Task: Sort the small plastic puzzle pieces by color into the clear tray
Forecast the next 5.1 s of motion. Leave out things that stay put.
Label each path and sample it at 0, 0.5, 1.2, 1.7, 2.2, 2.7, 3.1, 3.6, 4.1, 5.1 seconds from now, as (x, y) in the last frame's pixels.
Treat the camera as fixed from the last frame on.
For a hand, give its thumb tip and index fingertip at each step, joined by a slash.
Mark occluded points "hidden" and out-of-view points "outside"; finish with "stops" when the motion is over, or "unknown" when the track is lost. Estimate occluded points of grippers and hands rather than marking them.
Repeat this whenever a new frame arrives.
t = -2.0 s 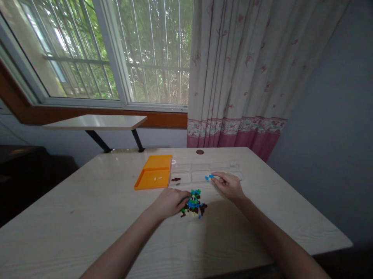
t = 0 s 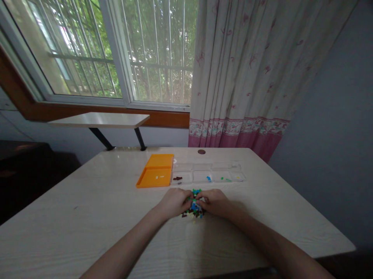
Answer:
green plastic puzzle piece: hidden (195, 198) (206, 183) (223, 168) (223, 168) (224, 170) (221, 174) stops
left hand: (189, 201)/(191, 200) (192, 200)/(193, 198) (194, 200)/(191, 200) (192, 200)/(187, 203) (191, 200)/(187, 203) (178, 192)/(177, 195) (182, 196)/(183, 198) (187, 200)/(186, 201) (186, 200)/(186, 199) (187, 201)/(186, 203)
right hand: (199, 202)/(197, 200) (199, 200)/(197, 199) (210, 186)/(209, 184) (226, 173)/(226, 169) (225, 173)/(225, 169) (226, 173)/(227, 172) (226, 175)/(223, 172) (203, 198)/(200, 197) (203, 198)/(201, 197) (201, 200)/(198, 199)

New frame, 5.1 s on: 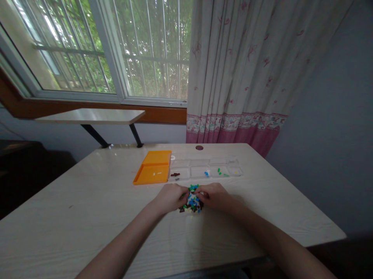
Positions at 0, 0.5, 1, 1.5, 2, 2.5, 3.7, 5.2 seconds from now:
pale yellow plastic puzzle piece: hidden hidden (193, 189) (200, 183) (215, 170) (213, 172) hidden hidden
left hand: (186, 197)/(185, 198) (188, 190)/(187, 191) (191, 190)/(192, 191) (187, 185)/(188, 187) (182, 188)/(182, 189) (185, 190)/(186, 191) (188, 184)/(189, 188) (181, 188)/(181, 190)
right hand: (199, 195)/(196, 194) (199, 194)/(196, 193) (195, 193)/(195, 192) (203, 183)/(202, 183) (217, 173)/(215, 171) (216, 174)/(214, 172) (204, 184)/(202, 182) (212, 176)/(211, 173)

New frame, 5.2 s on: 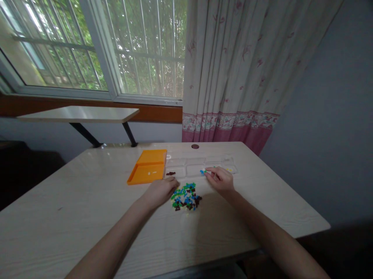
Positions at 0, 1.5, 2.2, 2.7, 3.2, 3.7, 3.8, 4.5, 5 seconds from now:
green plastic puzzle piece: (206, 171) (215, 166) (214, 169) (214, 169) (214, 169) hidden hidden hidden hidden
pale yellow plastic puzzle piece: hidden hidden hidden hidden hidden (203, 175) (205, 171) (205, 172) (227, 162)
left hand: (177, 187)/(177, 188) (180, 185)/(178, 187) (187, 188)/(186, 192) (187, 190)/(185, 195) (189, 191)/(185, 195) (179, 185)/(179, 187) (179, 187)/(180, 188) stops
right hand: (207, 174)/(206, 171) (215, 168)/(214, 167) (194, 189)/(192, 186) (189, 193)/(190, 192) (191, 193)/(190, 192) (203, 177)/(203, 177) (207, 174)/(206, 174) (207, 174)/(206, 174) (229, 166)/(228, 166)

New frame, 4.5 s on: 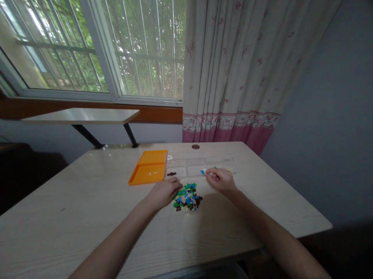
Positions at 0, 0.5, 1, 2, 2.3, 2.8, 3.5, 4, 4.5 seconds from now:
pale yellow plastic puzzle piece: (206, 172) (228, 162) (232, 166) hidden hidden hidden hidden hidden hidden
green plastic puzzle piece: hidden hidden hidden hidden hidden hidden (193, 186) (210, 171) (209, 173)
left hand: (180, 189)/(182, 189) (178, 189)/(181, 189) (178, 188)/(178, 190) (179, 190)/(179, 192) (180, 187)/(180, 189) (190, 187)/(190, 189) (186, 182)/(186, 187) (174, 185)/(171, 190) (172, 193)/(171, 197)
right hand: (208, 174)/(207, 174) (229, 166)/(229, 166) (234, 165)/(233, 165) (198, 194)/(196, 194) (198, 195)/(196, 195) (195, 190)/(192, 186) (196, 189)/(197, 187) (211, 172)/(210, 172) (211, 174)/(210, 173)

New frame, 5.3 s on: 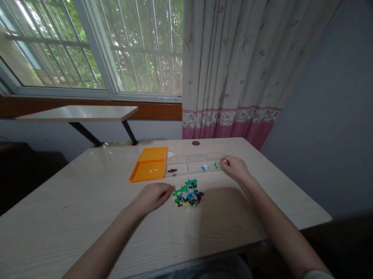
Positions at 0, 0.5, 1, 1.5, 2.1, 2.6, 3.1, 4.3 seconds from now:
left hand: (171, 192)/(174, 194) (170, 194)/(172, 196) (178, 186)/(180, 188) (186, 190)/(185, 191) (186, 192)/(185, 192) (185, 191)/(185, 192) (186, 194)/(185, 194) (176, 170)/(176, 170)
right hand: (223, 162)/(221, 161) (200, 182)/(198, 183) (193, 188)/(190, 186) (187, 194)/(186, 190) (187, 194)/(187, 191) (188, 194)/(188, 192) (188, 195)/(188, 193) (191, 214)/(188, 210)

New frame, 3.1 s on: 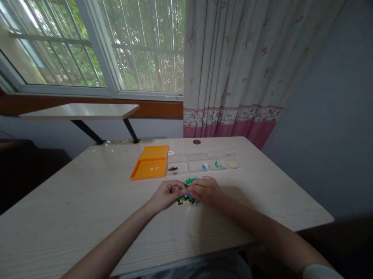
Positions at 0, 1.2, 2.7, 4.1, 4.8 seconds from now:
white plastic puzzle piece: hidden hidden (190, 183) (175, 172) (176, 173)
left hand: (187, 192)/(186, 192) (177, 168)/(177, 168) (189, 187)/(187, 184) (177, 176)/(176, 173) (178, 176)/(177, 173)
right hand: (188, 193)/(189, 191) (191, 212)/(188, 208) (191, 184)/(191, 185) (205, 201)/(201, 199) (205, 201)/(201, 198)

